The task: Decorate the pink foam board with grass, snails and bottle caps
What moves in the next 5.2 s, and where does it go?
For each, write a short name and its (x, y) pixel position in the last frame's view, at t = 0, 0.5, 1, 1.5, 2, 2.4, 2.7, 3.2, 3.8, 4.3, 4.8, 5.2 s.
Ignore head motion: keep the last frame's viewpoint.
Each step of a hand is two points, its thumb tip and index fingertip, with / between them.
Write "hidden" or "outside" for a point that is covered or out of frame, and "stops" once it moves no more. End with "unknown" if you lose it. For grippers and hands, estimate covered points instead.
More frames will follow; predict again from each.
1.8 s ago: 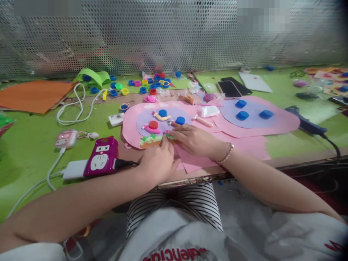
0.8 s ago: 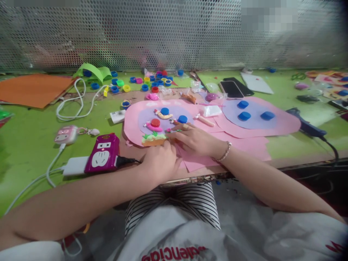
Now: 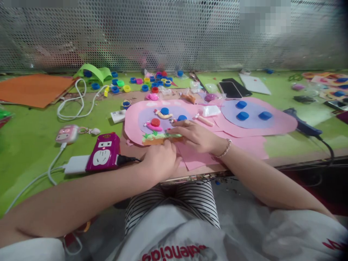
right hand: (182, 138)/(170, 133) (182, 139)/(170, 136) (186, 135)/(173, 133) (184, 135)/(171, 134) (183, 135)/(175, 134) (179, 138)/(168, 134) (179, 140)/(165, 134) (175, 141)/(161, 134) (176, 140)/(164, 136) (174, 138)/(160, 135) (176, 139)/(164, 136) (178, 136)/(163, 131)

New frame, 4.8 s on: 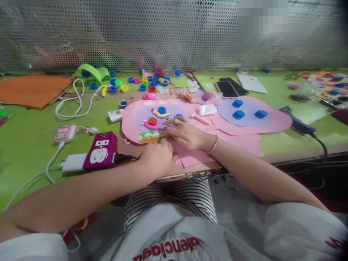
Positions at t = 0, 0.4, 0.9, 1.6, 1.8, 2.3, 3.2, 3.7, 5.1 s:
left hand: (176, 154)/(166, 146) (176, 154)/(165, 146) (176, 154)/(166, 145) (176, 154)/(167, 140) (175, 154)/(166, 141) (175, 154)/(166, 141) stops
right hand: (173, 137)/(160, 134) (174, 134)/(160, 130) (179, 135)/(167, 133) (185, 132)/(174, 133) (187, 130)/(173, 129) (186, 130)/(173, 132) (186, 132)/(175, 131) (189, 131)/(178, 134) (183, 134)/(172, 132)

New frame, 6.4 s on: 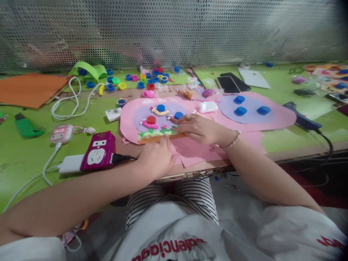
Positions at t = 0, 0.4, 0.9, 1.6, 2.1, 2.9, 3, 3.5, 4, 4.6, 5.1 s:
small clear plastic bag of green clay: hidden hidden hidden hidden hidden hidden (187, 163) (171, 138) (172, 139) (171, 140) (177, 153)
left hand: (175, 153)/(165, 137) (175, 153)/(165, 141) (176, 154)/(165, 144) (176, 154)/(165, 145) (176, 154)/(165, 145) (182, 158)/(177, 139) (189, 167)/(192, 144) (177, 137)/(174, 135) (175, 135)/(174, 135) (181, 135)/(178, 139) (187, 153)/(183, 159)
right hand: (183, 133)/(173, 132) (184, 133)/(171, 132) (174, 139)/(160, 134) (175, 137)/(161, 132) (170, 140)/(158, 134) (181, 125)/(174, 127) (184, 124)/(183, 131) (182, 131)/(183, 134) (180, 134)/(174, 133) (177, 137)/(176, 139) (181, 116)/(182, 120)

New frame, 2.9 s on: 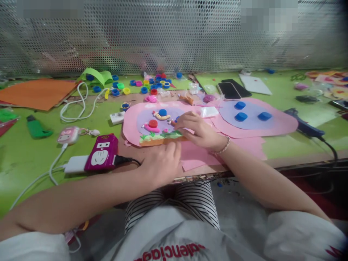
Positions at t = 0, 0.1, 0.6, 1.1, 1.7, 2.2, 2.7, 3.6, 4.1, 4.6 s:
small clear plastic bag of green clay: hidden (187, 166) (172, 142) (173, 142) (172, 143) (177, 156) (178, 163) stops
left hand: (182, 162)/(178, 143) (189, 170)/(192, 149) (177, 140)/(175, 138) (176, 139)/(175, 138) (181, 139)/(179, 142) (187, 157)/(183, 162) (182, 160)/(178, 151) (182, 160)/(175, 153) (181, 161)/(175, 151) (182, 161)/(176, 151)
right hand: (182, 129)/(175, 131) (185, 128)/(184, 135) (183, 135)/(183, 138) (181, 138)/(175, 137) (178, 141)/(177, 143) (182, 121)/(183, 124) (182, 133)/(174, 134) (186, 134)/(176, 134) (187, 132)/(179, 135) (184, 137)/(176, 136)

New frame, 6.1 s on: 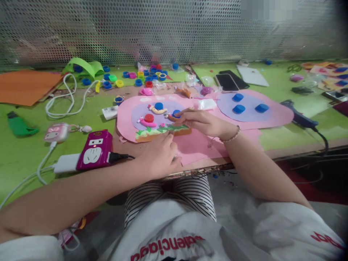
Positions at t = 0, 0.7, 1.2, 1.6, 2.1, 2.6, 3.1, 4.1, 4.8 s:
right hand: (186, 122)/(176, 128) (187, 130)/(176, 131) (181, 133)/(171, 131) (176, 133)/(166, 132) (174, 132)/(166, 134) (179, 129)/(169, 130) (178, 129)/(168, 133) (178, 130)/(166, 130) (179, 128)/(165, 124)

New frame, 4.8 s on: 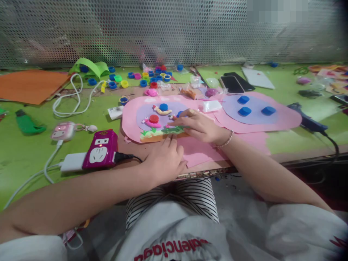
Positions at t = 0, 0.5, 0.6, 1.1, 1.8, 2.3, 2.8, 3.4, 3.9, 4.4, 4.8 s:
small clear plastic bag of green clay: hidden (188, 157) (186, 152) (178, 136) (179, 141) (180, 141) (189, 162) hidden hidden hidden hidden
left hand: (186, 159)/(177, 150) (191, 161)/(183, 155) (184, 153)/(183, 152) (181, 135)/(178, 134) (181, 139)/(180, 139) (185, 134)/(182, 137) (195, 166)/(190, 166) (185, 160)/(180, 156) (185, 161)/(177, 148) (185, 160)/(178, 150) (185, 161)/(178, 146)
right hand: (185, 129)/(170, 125) (185, 126)/(181, 131) (187, 124)/(190, 132) (186, 130)/(186, 131) (183, 136)/(182, 140) (183, 133)/(180, 138) (186, 112)/(187, 116) (173, 133)/(168, 135) (162, 132)/(157, 130) (163, 135)/(160, 134) (170, 134)/(165, 133)

